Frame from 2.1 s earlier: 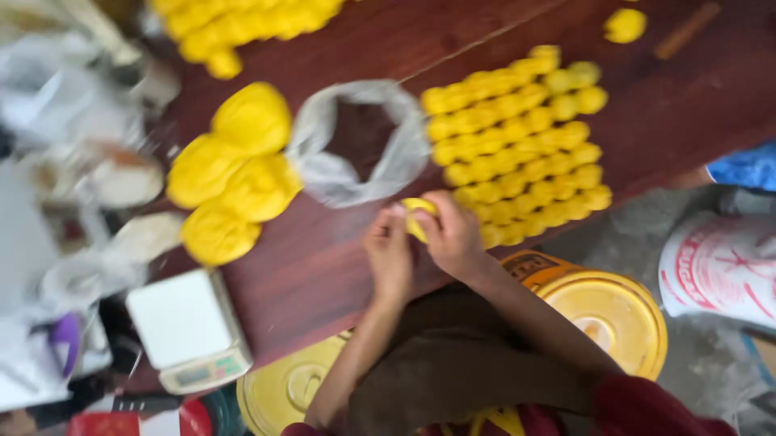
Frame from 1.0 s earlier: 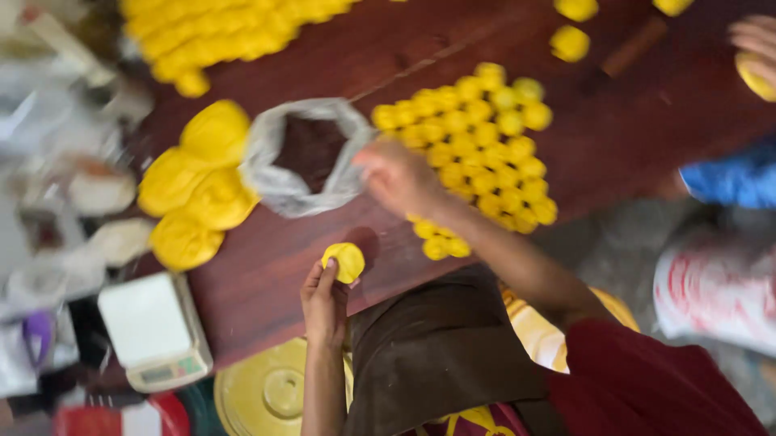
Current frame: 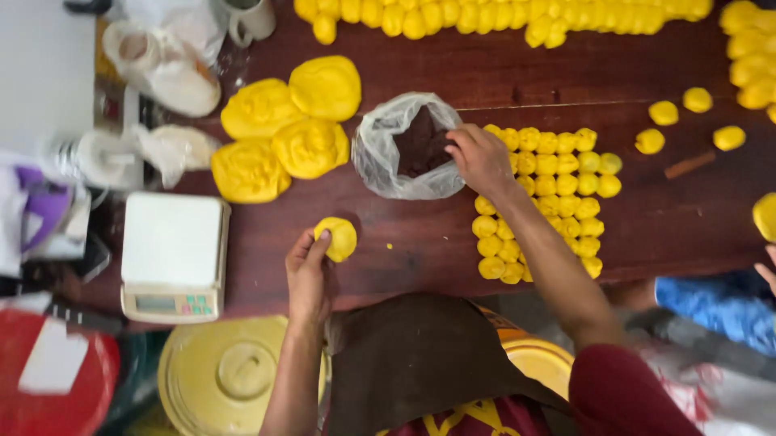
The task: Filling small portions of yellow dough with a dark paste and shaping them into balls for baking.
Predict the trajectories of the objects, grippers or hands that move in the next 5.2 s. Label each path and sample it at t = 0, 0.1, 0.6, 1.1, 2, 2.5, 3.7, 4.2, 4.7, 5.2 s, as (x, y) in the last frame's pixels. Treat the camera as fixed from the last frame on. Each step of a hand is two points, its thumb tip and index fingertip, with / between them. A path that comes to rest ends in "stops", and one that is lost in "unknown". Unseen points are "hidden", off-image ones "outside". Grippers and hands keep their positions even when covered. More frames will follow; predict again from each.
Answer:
yellow dough portion: (336, 239) (346, 257) (380, 250) (395, 205) (407, 230) (435, 247) (366, 247) (386, 269) (402, 252) (401, 248)
lump of dark paste: hidden hidden (455, 172) (396, 211) (411, 235) (436, 247) hidden hidden hidden hidden
left hand: (326, 232)/(331, 230) (335, 252)/(342, 252) (371, 248)/(378, 246) (396, 212)/(400, 194) (400, 243)/(405, 222) (429, 278)/(406, 235) (358, 232)/(365, 235) (389, 264)/(389, 251) (391, 240)/(399, 210) (401, 243)/(423, 235)
right hand: (449, 152)/(452, 138) (451, 151)/(454, 138) (447, 173)/(450, 162) (405, 228)/(407, 198) (421, 227)/(416, 230) (448, 239)/(447, 220) (395, 258)/(389, 245) (418, 273)/(415, 264) (443, 277)/(427, 248) (394, 280)/(393, 249)

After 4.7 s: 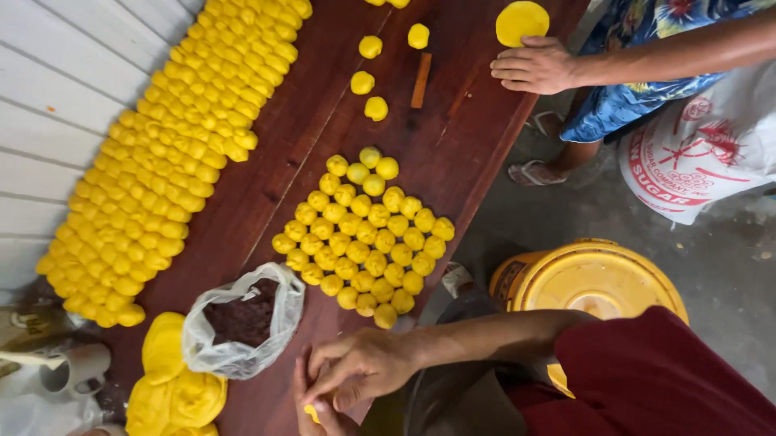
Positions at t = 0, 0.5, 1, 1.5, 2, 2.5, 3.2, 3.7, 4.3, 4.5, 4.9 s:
yellow dough portion: (314, 412) (292, 427) (334, 370) (331, 323) (305, 360) (306, 330) (289, 212) (300, 214) (293, 207) (303, 220) (296, 247)
yellow dough portion: (246, 139) (246, 139) (246, 139) (246, 139) (246, 139) (246, 139) (246, 139) (246, 139) (265, 133) (293, 142) (375, 237)
left hand: (310, 399)/(301, 360) (292, 426)/(320, 374) (359, 376)/(318, 327) (335, 323)/(333, 305) (332, 326)/(341, 303) (341, 312)/(331, 295) (343, 275)/(334, 265) (315, 229)/(305, 221) (324, 222)/(318, 215) (326, 227)/(321, 219) (308, 253)/(300, 235)
right hand: (341, 413)/(314, 402) (333, 435)/(306, 419) (352, 347)/(336, 336) (352, 323)/(334, 301) (338, 353)/(311, 333) (344, 322)/(317, 309) (315, 214)/(297, 205) (335, 220)/(321, 222) (302, 142)/(289, 129) (332, 136)/(328, 131) (402, 200)/(398, 200)

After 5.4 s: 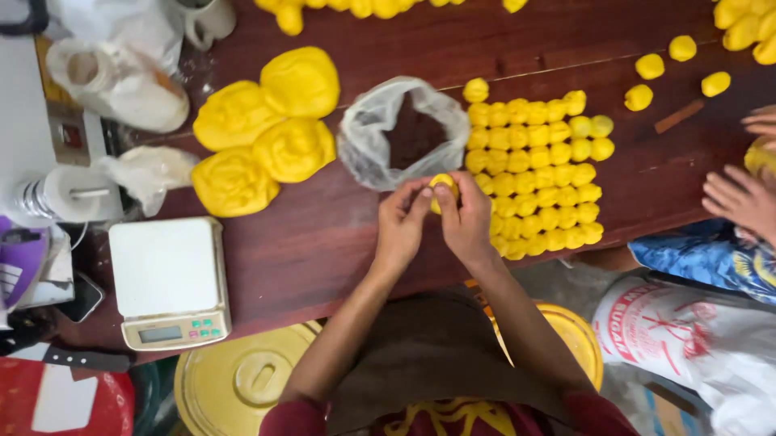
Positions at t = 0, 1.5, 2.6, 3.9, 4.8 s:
yellow dough portion: (443, 191) (353, 209) (395, 170) (392, 199) (447, 197)
lump of dark paste: hidden (439, 131) (407, 162) hidden (426, 201)
left hand: (428, 192)/(433, 182) (347, 212)/(357, 201) (388, 174)/(398, 156) (378, 198)/(382, 180) (404, 203)/(414, 187)
right hand: (438, 186)/(440, 180) (430, 132)/(439, 120) (429, 181)/(433, 156) (397, 211)/(398, 196) (435, 190)/(428, 183)

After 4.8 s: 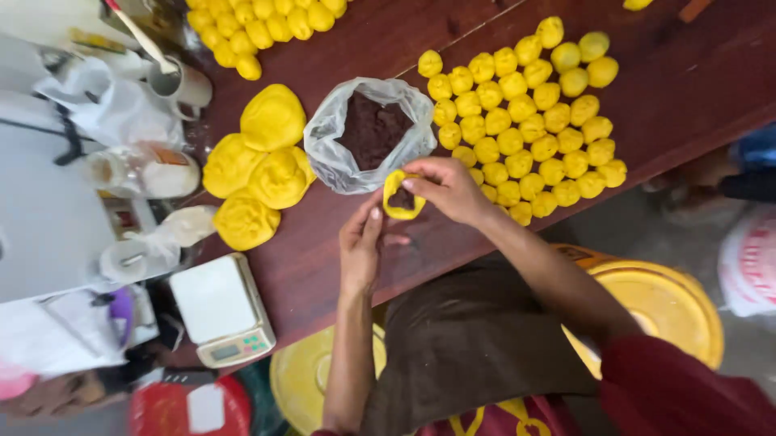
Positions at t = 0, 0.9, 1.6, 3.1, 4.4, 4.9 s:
yellow dough portion: (403, 195) (400, 209) (388, 239) (303, 311) (353, 211) (347, 205)
lump of dark paste: (401, 197) (391, 212) (379, 238) hidden hidden hidden
left hand: (377, 210)/(385, 188) (403, 238)/(369, 190) (391, 245)/(401, 197) (371, 239)/(359, 212) (369, 223)/(354, 196) (372, 209)/(370, 200)
right hand: (407, 184)/(400, 177) (395, 209)/(385, 197) (391, 233)/(391, 227) (376, 268)/(358, 228) (398, 208)/(389, 191) (372, 207)/(368, 190)

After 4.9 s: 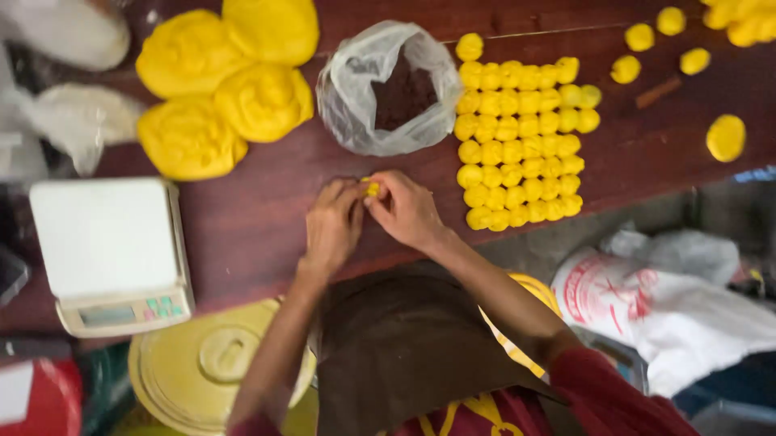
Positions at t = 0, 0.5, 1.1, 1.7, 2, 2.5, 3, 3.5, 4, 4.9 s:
yellow dough portion: (372, 189) (483, 116) (504, 90) (496, 74) (492, 66) stops
yellow dough portion: outside outside outside outside (494, 123) (399, 185) (375, 195) (370, 210) (377, 177) (364, 201)
lump of dark paste: hidden hidden hidden hidden hidden hidden hidden hidden (434, 119) (362, 205)
left hand: (366, 200)/(370, 191) (344, 209)/(333, 178) (466, 97)/(466, 85) (505, 8)/outside (474, 128)/(480, 99) (394, 188)/(395, 180) (365, 198)/(370, 188) (360, 213)/(363, 206) (371, 178)/(377, 173) (349, 204)/(355, 193)
right hand: (369, 199)/(373, 180) (491, 124)/(492, 123) (497, 110)/(495, 98) (612, 178)/(612, 168) (542, 173)/(534, 158) (401, 175)/(402, 173) (435, 112)/(440, 93) (421, 126)/(431, 104) (424, 131)/(438, 117) (413, 116)/(416, 98)

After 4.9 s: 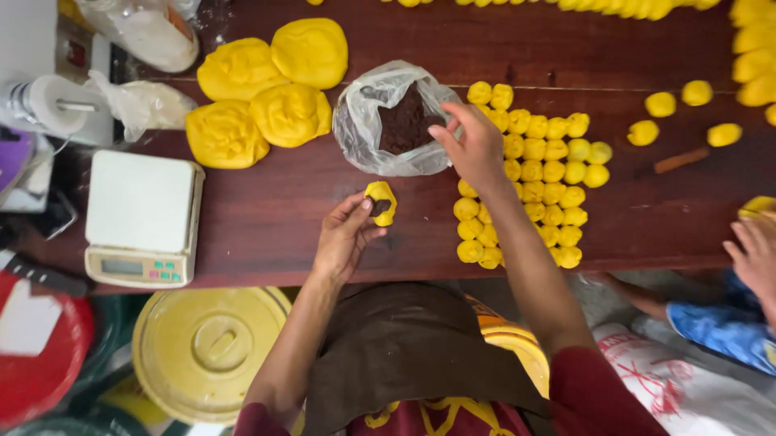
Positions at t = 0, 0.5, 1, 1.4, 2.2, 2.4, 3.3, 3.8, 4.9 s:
yellow dough portion: (381, 203) (375, 198) (393, 195) (391, 204) (383, 208) (385, 211) (417, 240) (415, 238) (468, 193)
lump of dark paste: (380, 207) (373, 200) (392, 196) (390, 206) (385, 206) (386, 209) hidden hidden hidden
left hand: (366, 204)/(374, 195) (362, 194)/(372, 188) (370, 200)/(386, 185) (381, 209)/(389, 191) (376, 214)/(372, 190) (374, 213)/(377, 182) (438, 242)/(459, 229) (416, 216)/(423, 244) unknown
right hand: (437, 129)/(443, 113) (446, 128)/(453, 118) (395, 201)/(407, 192) (404, 207)/(399, 198) (389, 214)/(386, 192) (391, 215)/(385, 194) (445, 247)/(443, 228) (440, 236)/(439, 229) (478, 206)/(479, 194)

